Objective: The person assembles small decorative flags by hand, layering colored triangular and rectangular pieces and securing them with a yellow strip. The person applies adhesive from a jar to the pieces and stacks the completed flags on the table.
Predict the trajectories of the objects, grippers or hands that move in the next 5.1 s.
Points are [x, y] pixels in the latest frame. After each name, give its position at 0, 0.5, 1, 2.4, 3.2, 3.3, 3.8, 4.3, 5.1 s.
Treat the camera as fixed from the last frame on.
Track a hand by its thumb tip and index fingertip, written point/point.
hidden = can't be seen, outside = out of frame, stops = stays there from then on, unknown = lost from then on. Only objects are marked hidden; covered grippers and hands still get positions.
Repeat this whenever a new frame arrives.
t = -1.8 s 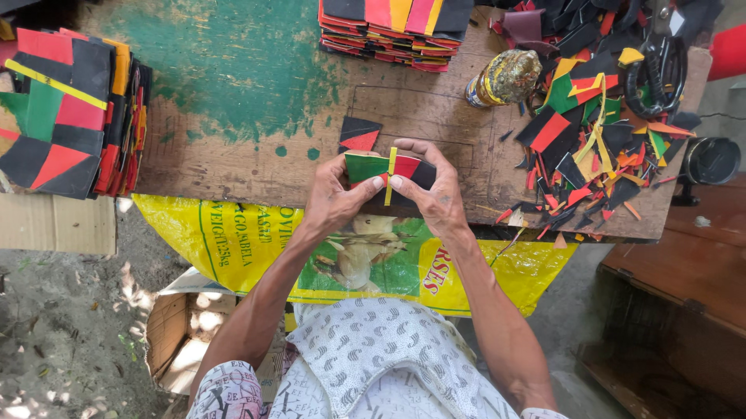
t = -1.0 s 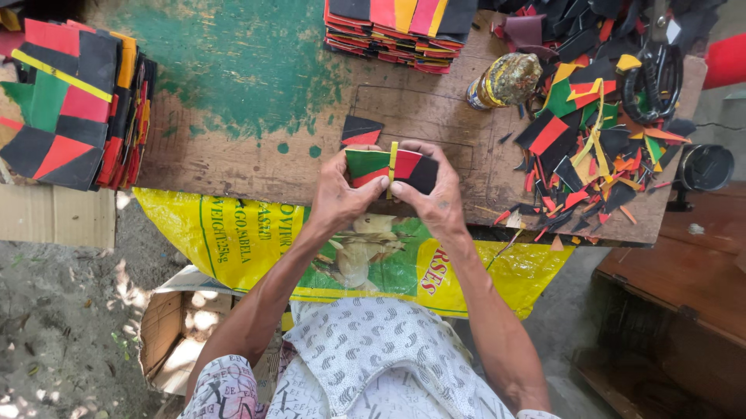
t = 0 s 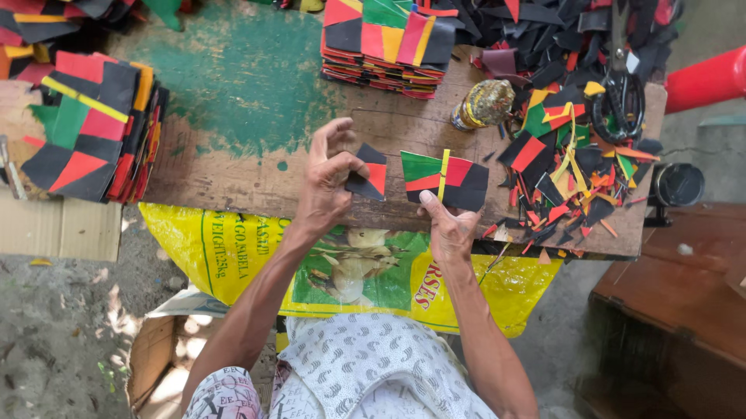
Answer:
green, red and black patchwork piece with yellow strip: [444, 178] [429, 164] [420, 163] [420, 162] [419, 162] [419, 163] [418, 164] [416, 166] [411, 188]
small black piece with red triangle: [368, 173] [366, 167] [364, 160] [366, 158] [365, 160] [365, 160] [365, 160] [363, 161] [361, 176]
left hand: [355, 185]/[358, 176] [351, 180]/[364, 162] [368, 180]/[365, 150] [360, 164]/[364, 140] [371, 176]/[365, 142] [371, 176]/[365, 143] [373, 176]/[363, 144] [374, 171]/[360, 143] [374, 189]/[365, 152]
right hand: [426, 195]/[443, 177] [412, 179]/[419, 168] [401, 176]/[414, 160] [399, 178]/[412, 163] [398, 177]/[409, 162] [398, 177]/[409, 162] [394, 178]/[407, 164] [393, 179]/[405, 164] [417, 194]/[435, 151]

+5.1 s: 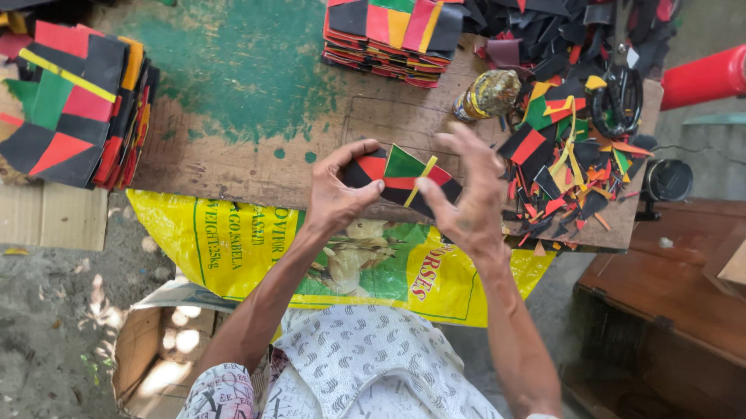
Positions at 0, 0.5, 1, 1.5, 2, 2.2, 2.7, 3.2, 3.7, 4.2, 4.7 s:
green, red and black patchwork piece with yellow strip: [420, 183] [426, 205] [424, 209] [427, 211] [426, 212] [424, 213] [424, 211] [423, 214] [423, 215] [422, 215] [418, 211]
small black piece with red triangle: [367, 168] [377, 179] [378, 182] [378, 184] [375, 183] [375, 182] [374, 178] [374, 181] [373, 183] [377, 181] [370, 180]
left hand: [380, 182]/[373, 143] [386, 191]/[385, 157] [387, 192]/[384, 159] [386, 190]/[384, 166] [387, 187]/[378, 163] [389, 185]/[378, 162] [386, 182]/[374, 159] [385, 181]/[376, 162] [387, 183]/[376, 165] [389, 190]/[378, 165] [383, 184]/[375, 157]
right hand: [426, 189]/[449, 145] [406, 188]/[407, 159] [403, 193]/[404, 173] [404, 194]/[407, 173] [405, 190]/[407, 173] [402, 188]/[405, 172] [403, 185]/[405, 168] [403, 188]/[404, 166] [401, 192]/[403, 165] [405, 192]/[407, 156] [414, 195]/[418, 145]

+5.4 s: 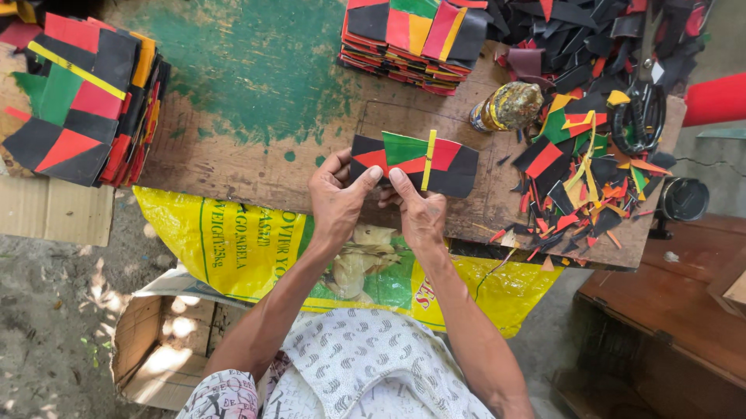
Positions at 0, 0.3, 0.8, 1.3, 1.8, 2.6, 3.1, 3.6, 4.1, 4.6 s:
green, red and black patchwork piece with yellow strip: [429, 163] [431, 163] [422, 169] [382, 156] [63, 76] [62, 73] stops
small black piece with red triangle: [368, 157] [368, 158] [358, 171] [319, 173] hidden hidden [31, 149] stops
glass adhesive jar: [487, 115] [487, 115] [487, 115] [487, 115] [487, 115] [487, 115] [487, 144] [461, 161] [445, 163] [457, 151]
glue-encrusted jar lid: [516, 104] [516, 104] [516, 104] [516, 104] [516, 104] [516, 104] [510, 134] [487, 152] [684, 170] [489, 164]
left hand: [375, 169]/[365, 151] [380, 170]/[371, 155] [380, 167]/[366, 149] [345, 168]/[334, 146] [67, 109]/[12, 85] [177, 61]/outside [428, 192]/[433, 156] [477, 160]/[479, 129] [451, 187]/[467, 155] [454, 171]/[470, 108]
right hand: [399, 174]/[397, 168] [395, 175]/[393, 171] [387, 192]/[387, 188] [393, 184]/[390, 175] [402, 179]/[401, 159] [401, 179]/[400, 159] [496, 137]/[537, 95] [472, 133]/[495, 132] outside/[742, 139] [480, 176]/[523, 129]

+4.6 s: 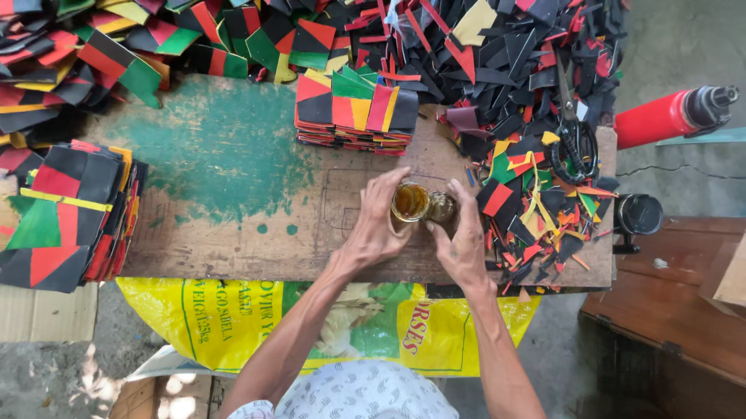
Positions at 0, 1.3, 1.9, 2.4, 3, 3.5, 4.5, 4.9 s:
glass adhesive jar: [408, 203] [413, 200] hidden hidden [412, 257] [421, 251] [408, 260] [417, 243]
glue-encrusted jar lid: [441, 208] [354, 217] [412, 234] [419, 307] [399, 251] [298, 226] [344, 231] [303, 236]
left hand: [407, 221]/[405, 169] [368, 231]/[348, 197] [407, 259]/[417, 237] [407, 335]/[431, 311] [391, 240]/[394, 212] [294, 190]/[331, 181] [295, 203]/[318, 197] [279, 227]/[287, 208]
right hand: [432, 222]/[456, 178] [438, 215]/[450, 184] [397, 258]/[399, 223] [443, 340]/[390, 295] [388, 262]/[407, 222] [401, 257]/[420, 226] [384, 257]/[417, 228] [385, 252]/[417, 216]

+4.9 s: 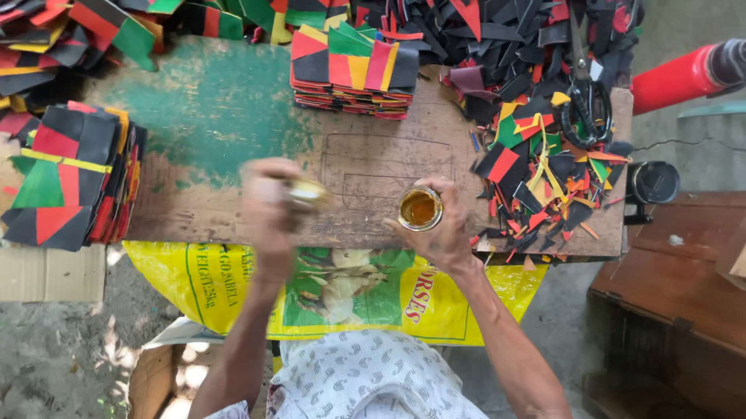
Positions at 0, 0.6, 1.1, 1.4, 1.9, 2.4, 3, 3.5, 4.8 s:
glass adhesive jar: [420, 209] [412, 165] [398, 156] stops
glue-encrusted jar lid: [303, 203] [362, 196] [440, 197] [461, 164] [462, 145] stops
left hand: [278, 192]/[287, 174] [342, 188]/[356, 167] [370, 186]/[386, 162] [313, 92]/[307, 31] [314, 57]/[326, 0] [312, 47]/[327, 12] [294, 28]/outside [302, 100]/[300, 87] [404, 230]/[433, 181]
right hand: [389, 223]/[423, 186] [380, 185]/[422, 128] [440, 214]/[477, 166] [459, 171]/[474, 127] [472, 145]/[493, 114] [403, 84]/[388, 39] [389, 63]/outside [435, 81]/[413, 44] [442, 187]/[423, 152]

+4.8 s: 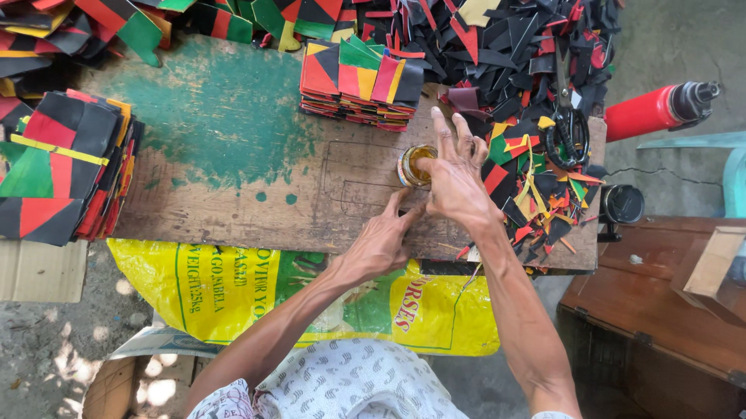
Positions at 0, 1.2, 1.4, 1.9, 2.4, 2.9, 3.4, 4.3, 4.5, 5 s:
small black, red and yellow piece: hidden [368, 218] [368, 218] [362, 203] [360, 196] [373, 203] [376, 207] [371, 196] stops
left hand: [397, 247]/[426, 200] [370, 234]/[385, 215] [369, 234]/[384, 215] [368, 214]/[365, 189] [363, 206]/[361, 183] [371, 214]/[374, 185] [379, 218]/[382, 188] [372, 209]/[373, 179] stops
right hand: [434, 206]/[416, 173] [451, 199]/[429, 178] [449, 197]/[428, 178] [448, 189]/[426, 176] [450, 205]/[430, 178] [417, 219]/[409, 194] [404, 227]/[396, 189] [405, 231]/[385, 210] stops

